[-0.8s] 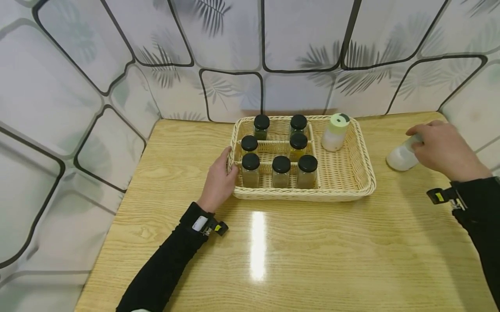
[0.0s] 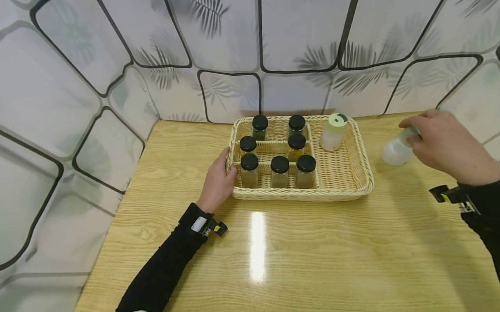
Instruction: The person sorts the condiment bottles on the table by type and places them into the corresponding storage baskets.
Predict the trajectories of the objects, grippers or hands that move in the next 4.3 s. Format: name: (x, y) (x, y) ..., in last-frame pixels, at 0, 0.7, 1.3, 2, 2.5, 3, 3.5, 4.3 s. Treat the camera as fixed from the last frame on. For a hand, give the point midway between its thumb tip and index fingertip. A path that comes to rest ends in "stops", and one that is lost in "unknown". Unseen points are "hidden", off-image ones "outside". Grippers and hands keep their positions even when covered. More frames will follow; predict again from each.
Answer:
white condiment bottle with pale blue-green cap: (400, 149) (384, 147) (361, 150) (340, 161) (336, 166) (333, 168) (334, 169) hidden
right hand: (406, 132) (388, 128) (362, 135) (339, 148) (334, 154) stops

